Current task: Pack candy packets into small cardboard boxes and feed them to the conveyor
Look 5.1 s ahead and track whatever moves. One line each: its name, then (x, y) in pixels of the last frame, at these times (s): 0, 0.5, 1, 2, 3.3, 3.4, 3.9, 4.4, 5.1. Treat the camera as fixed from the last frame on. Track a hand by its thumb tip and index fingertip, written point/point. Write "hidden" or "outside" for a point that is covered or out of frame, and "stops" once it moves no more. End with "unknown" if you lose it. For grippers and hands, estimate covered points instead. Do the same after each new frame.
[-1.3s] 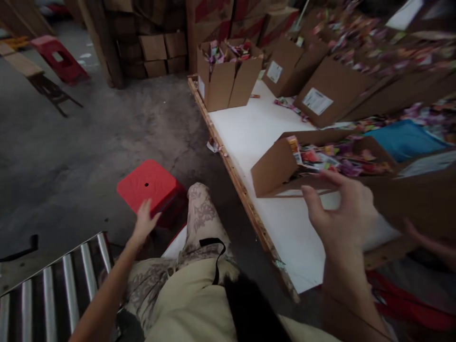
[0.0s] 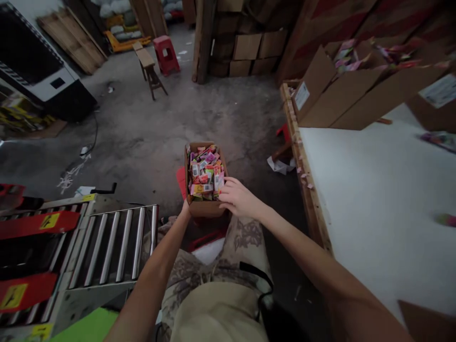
small cardboard box of candy: (205, 179) (202, 175) (207, 179) (203, 182) (167, 221) (163, 226) (106, 256) (39, 260) hidden
right hand: (218, 205)/(223, 206) (194, 195)/(192, 179) (198, 182)/(193, 173) (197, 206)/(203, 178) unknown

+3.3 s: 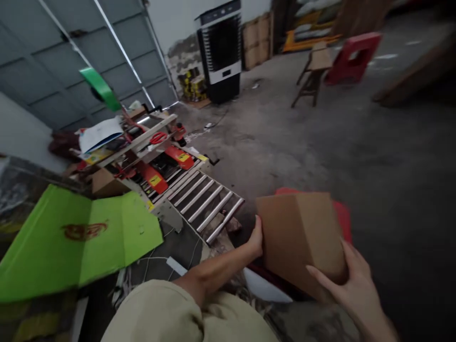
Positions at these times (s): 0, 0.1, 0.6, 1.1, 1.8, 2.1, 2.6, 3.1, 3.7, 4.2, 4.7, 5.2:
small cardboard box of candy: (259, 216) (253, 216) (205, 198) (176, 168) hidden hidden hidden hidden hidden hidden hidden hidden
small cardboard box of candy: hidden hidden hidden hidden hidden hidden hidden (336, 210) (325, 215) (328, 221) (324, 219) (310, 216)

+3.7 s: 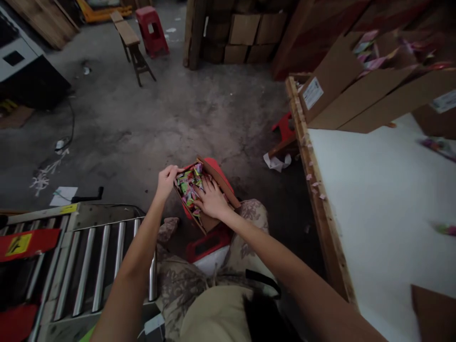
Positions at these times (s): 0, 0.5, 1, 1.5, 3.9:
small cardboard box of candy: (203, 194) (207, 196) (205, 193) (198, 200) (108, 281)
left hand: (178, 167)/(183, 174) (195, 166)/(193, 171) (185, 162)/(185, 170) (186, 164)/(183, 168) (114, 305)/(125, 293)
right hand: (192, 203)/(192, 187) (205, 194)/(197, 191) (205, 188)/(202, 176) (196, 191)/(190, 177) (111, 303)/(86, 265)

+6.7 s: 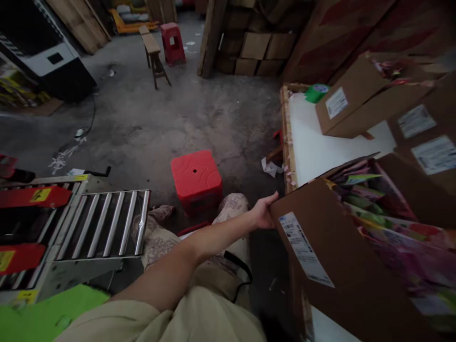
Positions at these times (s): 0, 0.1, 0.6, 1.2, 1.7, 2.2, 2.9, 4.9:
labelled cardboard box of candy: (363, 242) (365, 241) (236, 177) (188, 169) (190, 172) (194, 171) (194, 172) (113, 206)
left hand: (275, 193)/(288, 206) (279, 195)/(289, 204) (189, 179)/(195, 180) (158, 163)/(157, 156) (177, 186)/(183, 171) (182, 174)/(174, 159) (183, 178)/(189, 169) (102, 221)/(81, 221)

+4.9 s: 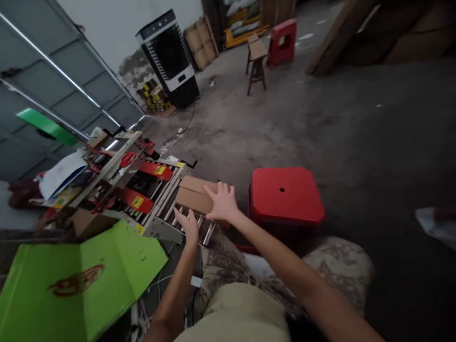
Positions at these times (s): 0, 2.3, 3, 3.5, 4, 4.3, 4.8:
labelled cardboard box of candy: hidden hidden hidden (292, 171) (283, 182) (288, 183) (286, 188)
left hand: (191, 206)/(176, 199) (394, 201)/(396, 218) outside (260, 182)/(280, 176) (247, 187)/(247, 193) (260, 163)/(258, 153) (257, 180)/(257, 167)

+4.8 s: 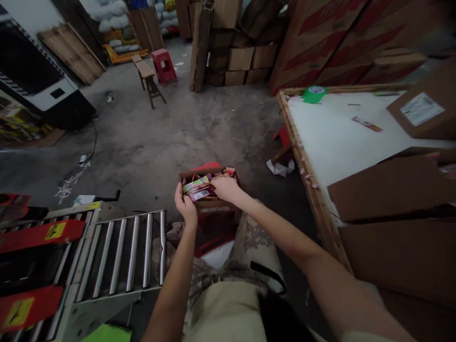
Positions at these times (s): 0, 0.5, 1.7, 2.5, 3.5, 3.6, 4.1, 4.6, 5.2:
labelled cardboard box of candy: (208, 189) (213, 188) (208, 185) (208, 189) (209, 175) (209, 175) (217, 172) (211, 173) (206, 173)
left hand: (184, 194)/(179, 182) (198, 193)/(191, 191) (198, 193)/(199, 173) (198, 194)/(196, 176) (195, 196)/(188, 197) (202, 196)/(194, 198) (211, 181)/(208, 183) (216, 182)/(208, 171) (198, 192)/(193, 175)
right hand: (218, 186)/(217, 186) (223, 183)/(228, 180) (214, 183)/(213, 179) (219, 198)/(215, 183) (214, 168)/(208, 160) (214, 167)/(208, 160) (225, 165)/(227, 173) (214, 206)/(217, 214) (196, 186)/(195, 177)

